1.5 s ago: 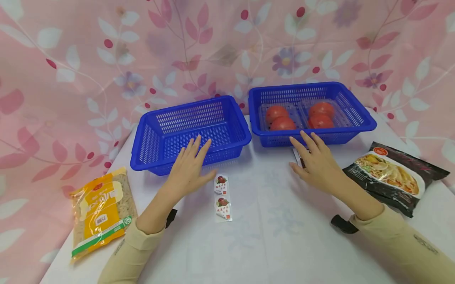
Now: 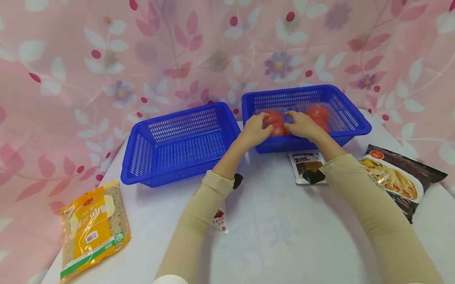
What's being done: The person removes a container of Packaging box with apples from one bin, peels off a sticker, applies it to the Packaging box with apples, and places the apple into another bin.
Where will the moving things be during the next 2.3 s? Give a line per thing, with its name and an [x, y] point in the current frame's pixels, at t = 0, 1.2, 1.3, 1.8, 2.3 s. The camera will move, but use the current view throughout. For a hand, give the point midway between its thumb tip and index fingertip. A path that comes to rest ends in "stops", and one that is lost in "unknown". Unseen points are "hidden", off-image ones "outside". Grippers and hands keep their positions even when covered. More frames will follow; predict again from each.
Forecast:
clear plastic box of red apples: [275, 123] [276, 121] [275, 122] [275, 122] [278, 111]
left hand: [270, 121] [272, 118] [272, 118] [278, 121] [278, 108]
right hand: [284, 119] [279, 115] [279, 115] [279, 112] [286, 100]

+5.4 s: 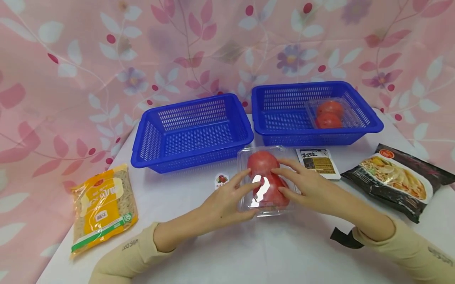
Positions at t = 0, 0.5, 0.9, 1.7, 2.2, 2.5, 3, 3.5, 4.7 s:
white fruit label sticker: [221, 181] [221, 181] [221, 181] [221, 181] [221, 181] [221, 181] [221, 181] [223, 185] [243, 198]
sticker backing strip with a label: [221, 187] [221, 187] [221, 187] [221, 187] [221, 187] [221, 187] [221, 187] [225, 202] hidden
left hand: [259, 198] [258, 201] [257, 200] [240, 187] [221, 183] [224, 182] [224, 181] [223, 183] [239, 197]
right hand: [275, 182] [273, 186] [273, 185] [273, 184] [275, 173] [275, 172] [275, 174] [268, 180] [249, 195]

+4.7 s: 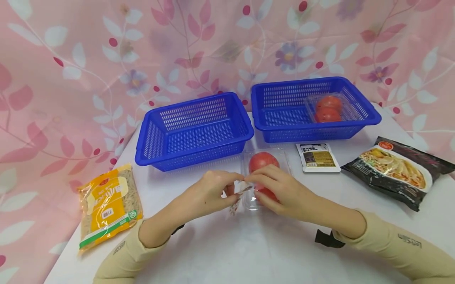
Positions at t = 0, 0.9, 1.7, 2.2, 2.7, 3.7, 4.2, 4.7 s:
white fruit label sticker: [245, 189] [248, 183] [250, 178] [250, 178] [252, 180] [253, 176] [252, 173] [256, 172]
sticker backing strip with a label: [238, 198] [239, 196] [241, 187] [243, 187] [245, 189] [245, 183] [239, 183] [228, 178]
left hand: [241, 190] [245, 184] [249, 179] [249, 181] [249, 182] [242, 180] [238, 178] [227, 175]
right hand: [250, 187] [254, 185] [257, 177] [257, 177] [259, 175] [261, 172] [262, 170] [266, 169]

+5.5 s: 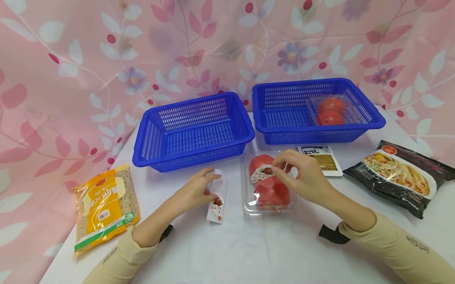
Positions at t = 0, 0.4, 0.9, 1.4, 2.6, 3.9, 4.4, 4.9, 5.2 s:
white fruit label sticker: [262, 174] [264, 172] [269, 170] [270, 170] [270, 170] [269, 174] [269, 174] stops
sticker backing strip with a label: [218, 196] [215, 199] [216, 217] stops
left hand: [217, 187] [213, 195] [215, 193] [240, 184] [264, 179] [264, 183] [266, 189] [263, 191] [257, 191]
right hand: [273, 170] [275, 168] [278, 164] [278, 161] [272, 157] [267, 163] [268, 166] [270, 174] [270, 178]

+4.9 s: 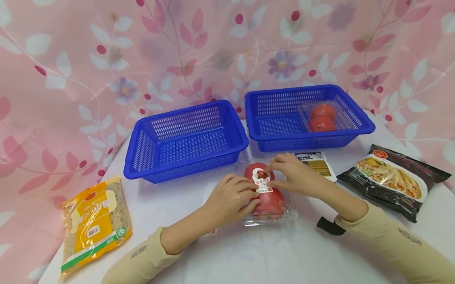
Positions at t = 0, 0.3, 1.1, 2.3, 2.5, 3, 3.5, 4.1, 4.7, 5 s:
clear plastic box of red apples: [264, 193] [264, 193] [264, 193] [264, 193] [264, 193] [264, 193] [263, 193] [259, 192] [249, 178] [242, 172]
white fruit label sticker: [262, 180] [261, 180] [262, 180] [262, 180] [262, 180] [262, 180] [261, 180] [257, 179] [248, 164] [239, 158]
left hand: [258, 199] [252, 199] [251, 187] [251, 195] [248, 197] [238, 184] [242, 186] [239, 182] [224, 167] [216, 163]
right hand: [265, 181] [265, 185] [270, 182] [274, 193] [276, 191] [280, 176] [277, 181] [273, 179] [268, 165] [261, 159]

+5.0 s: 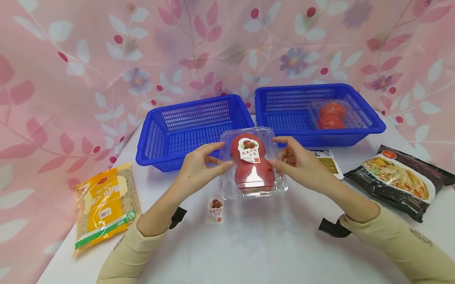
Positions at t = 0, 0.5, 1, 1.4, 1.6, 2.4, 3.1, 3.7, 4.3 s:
clear plastic box of red apples: [252, 163] [240, 153] [224, 146] [210, 136] [202, 130] [186, 125] [188, 137] [184, 139] [184, 139]
white fruit label sticker: [249, 150] [238, 141] [221, 133] [207, 122] [199, 115] [183, 114] [185, 128] [182, 133] [181, 133]
left hand: [226, 154] [216, 148] [201, 142] [189, 132] [185, 126] [175, 124] [177, 137] [172, 139] [167, 132]
right hand: [270, 152] [258, 141] [241, 135] [223, 131] [214, 124] [191, 124] [192, 137] [190, 145] [193, 134]

